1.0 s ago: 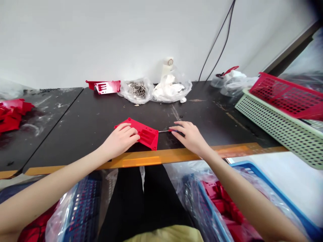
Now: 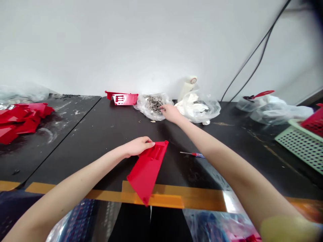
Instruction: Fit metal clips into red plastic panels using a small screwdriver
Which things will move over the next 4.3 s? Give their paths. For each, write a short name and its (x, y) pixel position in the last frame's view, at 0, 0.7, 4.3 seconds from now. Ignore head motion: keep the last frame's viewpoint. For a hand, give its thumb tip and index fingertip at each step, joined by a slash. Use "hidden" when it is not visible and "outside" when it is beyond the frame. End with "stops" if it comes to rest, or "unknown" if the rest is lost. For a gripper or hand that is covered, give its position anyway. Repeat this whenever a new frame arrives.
red plastic panel: (148, 169) (159, 183) (160, 186)
left hand: (157, 143)/(153, 148) (156, 154)/(150, 159) (163, 150)/(160, 135)
right hand: (158, 111)/(159, 108) (156, 111)/(158, 110) (204, 142)/(200, 131)

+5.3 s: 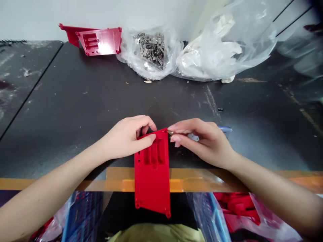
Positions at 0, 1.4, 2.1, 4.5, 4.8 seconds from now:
small metal clip: (171, 134) (170, 156) (157, 143) (155, 139) (155, 139)
left hand: (153, 136)/(154, 134) (164, 150)/(160, 152) (150, 139)/(155, 128) (145, 124)/(145, 125) (146, 125)/(146, 127)
right hand: (172, 139)/(169, 133) (167, 166)/(168, 156) (167, 144)/(167, 150) unknown

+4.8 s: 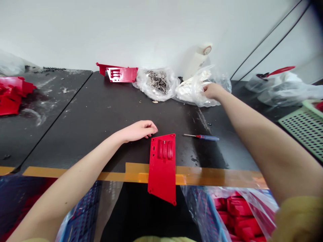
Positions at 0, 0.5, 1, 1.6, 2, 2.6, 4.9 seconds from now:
small blue-handled screwdriver: (202, 137) (202, 137) (202, 137) (202, 137) (202, 137) (202, 137) (198, 149)
left hand: (158, 131)/(157, 133) (159, 132)/(157, 135) (158, 145)/(158, 142) (159, 146)/(158, 144) (159, 147)/(154, 145) (159, 147)/(155, 145) (164, 150)/(158, 146)
right hand: (198, 87)/(199, 89) (198, 102)/(202, 103) (167, 144)/(166, 144) (166, 142)/(164, 144) (166, 142)/(166, 144) (165, 141)/(166, 143) (197, 142)/(193, 153)

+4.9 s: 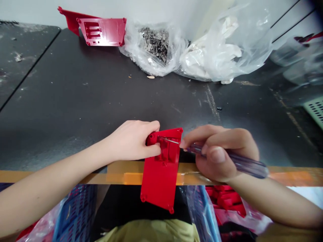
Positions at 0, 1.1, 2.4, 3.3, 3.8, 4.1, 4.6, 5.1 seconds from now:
small blue-handled screwdriver: (209, 152) (187, 174) (235, 145) (191, 156) (190, 159) (192, 157) (195, 144) (194, 146)
right hand: (214, 146)/(200, 158) (168, 163)/(182, 169) unknown

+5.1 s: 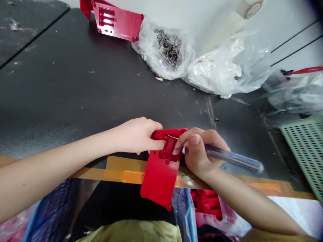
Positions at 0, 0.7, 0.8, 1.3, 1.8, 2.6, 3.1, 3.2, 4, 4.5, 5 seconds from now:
small blue-handled screwdriver: (210, 151) (208, 159) (207, 162) (206, 161) (196, 172) (196, 172) (211, 165) (222, 154) (199, 167) (197, 174) (207, 160)
right hand: (186, 137)/(186, 150) (189, 151)/(186, 158) (189, 152)/(185, 159) (185, 153)/(185, 162) (173, 161)/(180, 173) (172, 158)/(182, 171) (194, 152)/(191, 165) (213, 143)/(194, 157) (174, 144)/(183, 161) (176, 148)/(182, 165) (184, 139)/(184, 154)

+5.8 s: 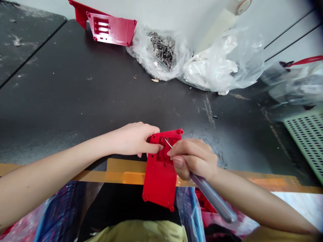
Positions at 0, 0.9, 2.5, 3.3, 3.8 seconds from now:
small blue-handled screwdriver: (195, 176) (192, 177) (188, 176) (209, 163) (223, 155)

